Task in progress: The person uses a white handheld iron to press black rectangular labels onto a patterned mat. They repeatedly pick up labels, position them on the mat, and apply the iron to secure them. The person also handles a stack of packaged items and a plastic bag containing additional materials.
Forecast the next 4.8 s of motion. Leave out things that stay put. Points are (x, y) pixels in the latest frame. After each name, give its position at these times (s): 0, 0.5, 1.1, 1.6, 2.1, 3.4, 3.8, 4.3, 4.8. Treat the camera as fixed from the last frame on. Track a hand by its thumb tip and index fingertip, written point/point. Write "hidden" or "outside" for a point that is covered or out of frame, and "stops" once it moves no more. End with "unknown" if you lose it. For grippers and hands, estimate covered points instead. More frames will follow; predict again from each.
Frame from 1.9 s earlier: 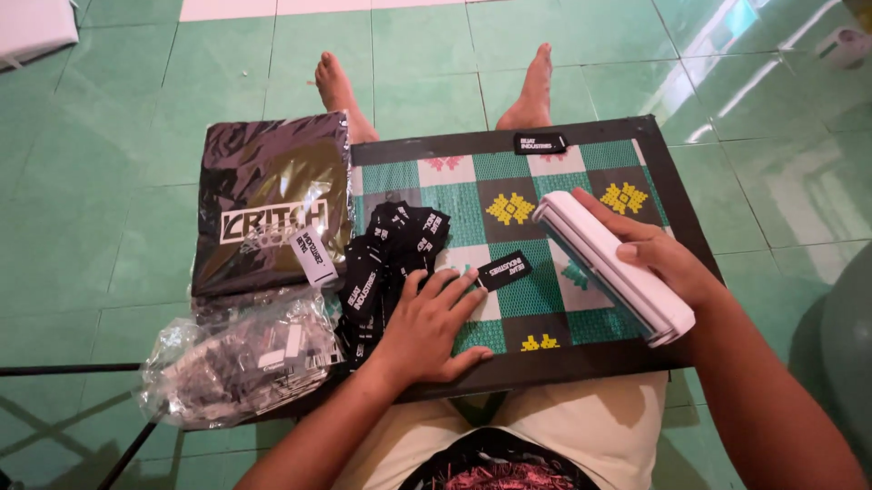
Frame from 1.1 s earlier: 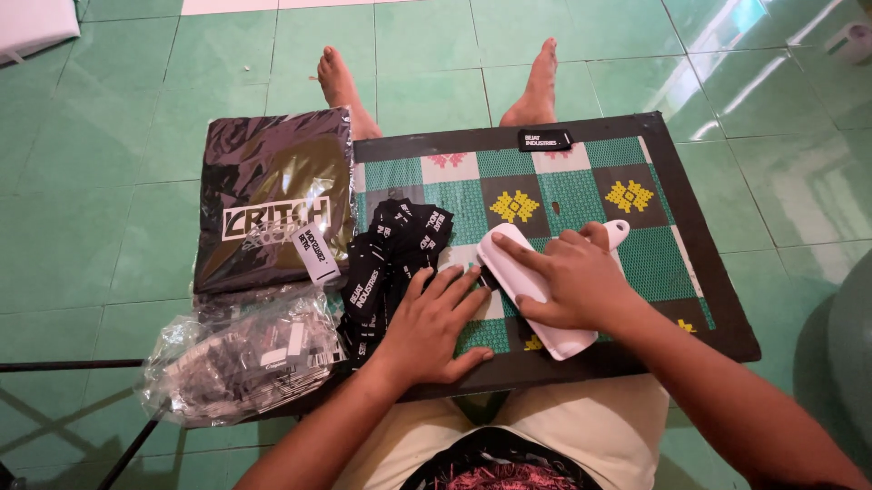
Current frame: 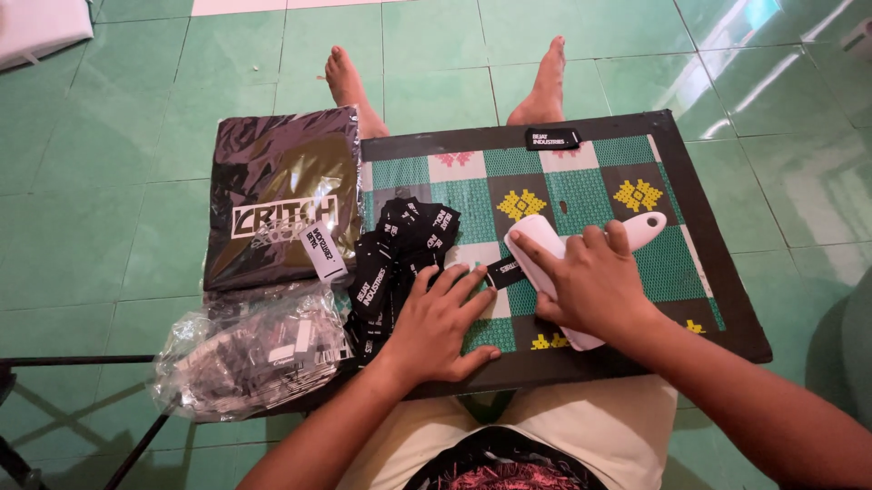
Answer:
white handheld roller: (567, 276) (589, 269) (565, 286) (578, 280) (586, 279) (555, 291) (561, 285) (601, 275) (564, 281)
right hand: (546, 296)/(515, 235) (565, 285)/(539, 226) (535, 297)/(515, 235) (551, 292)/(530, 235) (561, 289)/(551, 226) (524, 305)/(509, 241) (535, 301)/(511, 240) (569, 288)/(554, 229) (530, 291)/(524, 225)

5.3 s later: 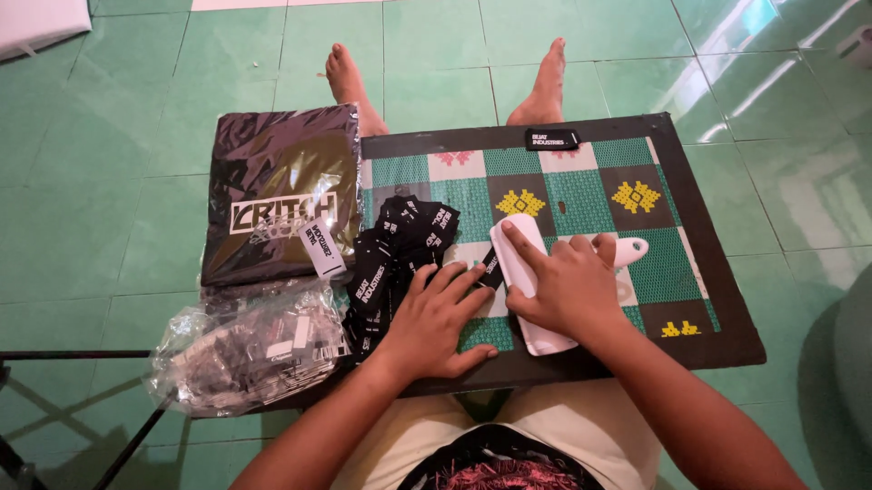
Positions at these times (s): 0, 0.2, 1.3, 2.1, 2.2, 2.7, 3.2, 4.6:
white handheld roller: (545, 282) (549, 279) (559, 276) (582, 260) (600, 256) (566, 273) (568, 269) (611, 274)
black label with white lettering: (489, 271) (492, 267) (495, 266) (502, 264) (507, 271) (502, 273) (503, 273) (490, 296)
right hand: (512, 291)/(503, 227) (521, 290)/(507, 228) (528, 286)/(512, 226) (554, 275)/(534, 217) (566, 269)/(554, 206) (546, 290)/(512, 235) (548, 289)/(505, 239) (582, 286)/(570, 222)

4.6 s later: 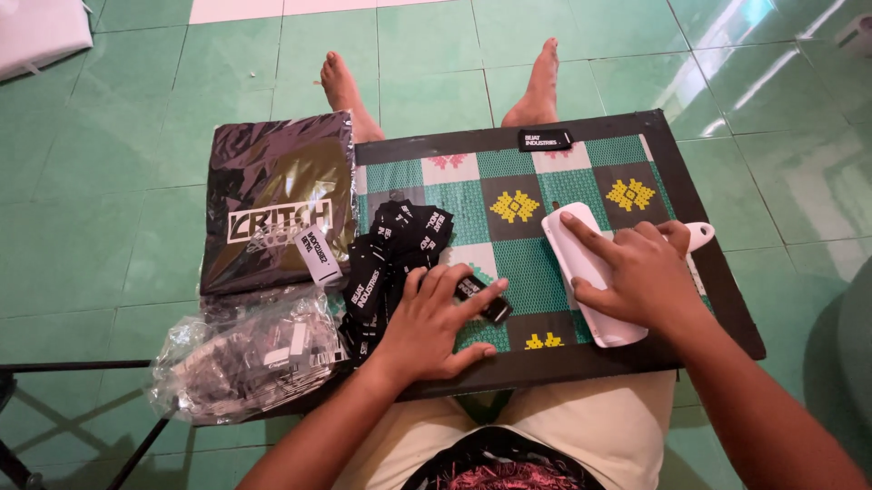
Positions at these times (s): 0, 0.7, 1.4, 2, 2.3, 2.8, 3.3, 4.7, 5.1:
white handheld roller: (605, 272) (570, 284) (540, 275) (551, 265) (558, 260) (564, 256) (573, 251) (556, 267) (587, 250)
black label with white lettering: (484, 298) (492, 266) (482, 279) (489, 270) (492, 266) (494, 265) (496, 263) (495, 272) (499, 270)
right hand: (576, 285)/(563, 222) (542, 298)/(528, 233) (517, 297)/(477, 247) (532, 286)/(488, 236) (538, 281)/(498, 230) (544, 276)/(505, 225) (552, 270)/(516, 218) (536, 286)/(498, 232) (570, 264)/(535, 210)

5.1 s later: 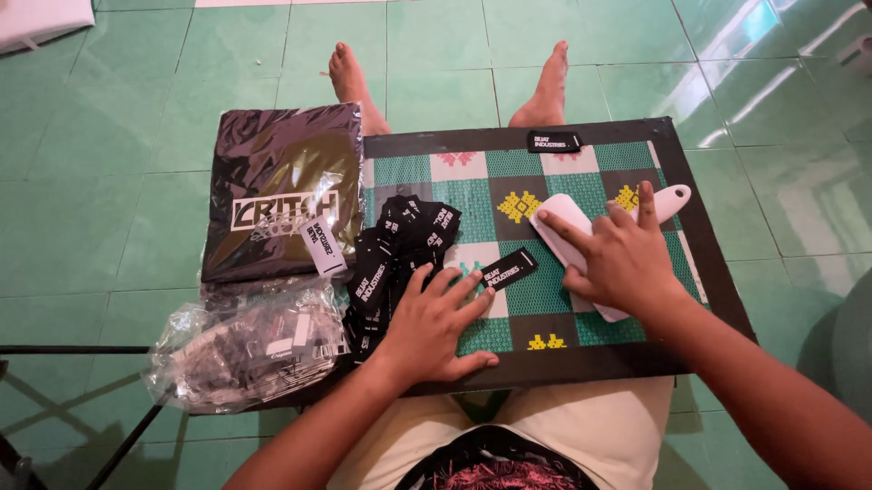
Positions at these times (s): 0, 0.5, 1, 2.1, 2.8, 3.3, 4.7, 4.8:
white handheld roller: (594, 253) (599, 251) (553, 270) (573, 269) (611, 255) (620, 253) stops
black label with white lettering: (507, 269) (509, 269) (496, 275) (507, 270) (507, 270) (508, 270) (499, 215) (498, 224)
left hand: (501, 363)/(492, 296) (501, 362)/(492, 295) (500, 363)/(492, 295) (500, 362)/(490, 296) (497, 363)/(489, 293) (498, 361)/(489, 291) (492, 223)/(488, 207) (484, 220)/(486, 212)
right hand: (576, 267)/(543, 211) (562, 258)/(547, 208) (530, 284)/(493, 245) (540, 262)/(521, 229) (578, 253)/(565, 213) (575, 252)/(570, 238) (535, 209)/(534, 184) (533, 213)/(533, 188)

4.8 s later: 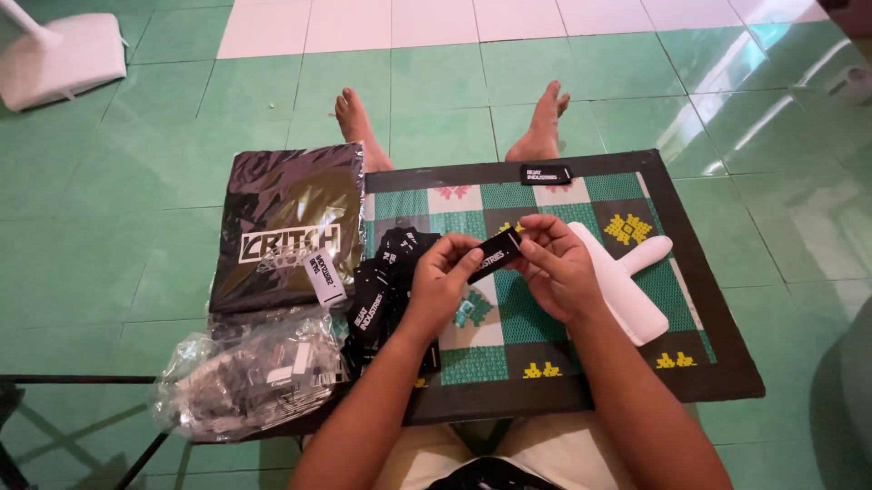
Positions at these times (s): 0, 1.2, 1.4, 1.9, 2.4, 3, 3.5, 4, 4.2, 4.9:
black label with white lettering: (492, 255) (487, 259) (490, 264) (491, 255) (489, 255) (484, 252) (481, 259) (486, 250) (488, 257) (500, 272)
left hand: (478, 251)/(480, 244) (500, 296)/(497, 248) (486, 270)/(490, 246) (475, 252)/(482, 245) (486, 264)/(481, 240) (462, 257)/(474, 240) (458, 242)/(473, 236) (452, 238)/(466, 236) (456, 240)/(467, 246) (473, 265)/(476, 279)
right hand: (524, 244)/(524, 220) (501, 275)/(499, 253) (502, 276)/(499, 254) (504, 273)/(505, 248) (504, 262)/(508, 244) (503, 267)/(506, 247) (506, 269)/(505, 239) (515, 263)/(516, 227) (518, 266)/(517, 230) (521, 256)/(517, 236)

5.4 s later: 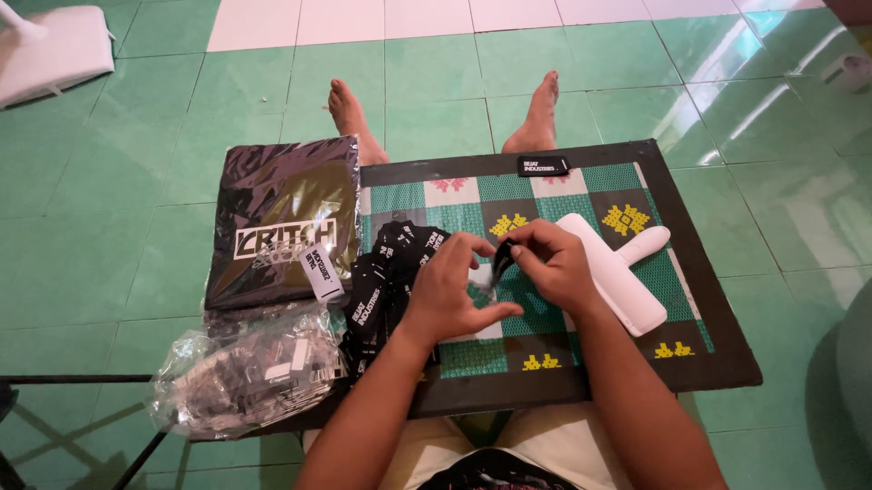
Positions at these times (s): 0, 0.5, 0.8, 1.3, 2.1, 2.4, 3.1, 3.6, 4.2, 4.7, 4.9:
black label with white lettering: (500, 263) (494, 267) (478, 253) (486, 259) (504, 239) (498, 243) (503, 249) (499, 248) (493, 261) (498, 272) (497, 268)
left hand: (522, 311)/(491, 252) (493, 264)/(495, 247) (470, 246)/(467, 240) (480, 252)/(478, 247) (483, 261)/(480, 244) (463, 245)/(457, 235) (485, 255)/(479, 238) (485, 266)/(469, 218) (482, 265)/(476, 231) (490, 264)/(491, 246) (489, 261)/(488, 243)
right hand: (509, 249)/(503, 235) (513, 252)/(517, 237) (515, 237)/(520, 230) (502, 245)/(499, 236) (527, 230)/(522, 212) (527, 235)/(527, 226) (512, 248)/(513, 219) (508, 250)/(507, 234) (498, 259)/(501, 252) (502, 263)/(505, 275) (505, 249)/(501, 245)

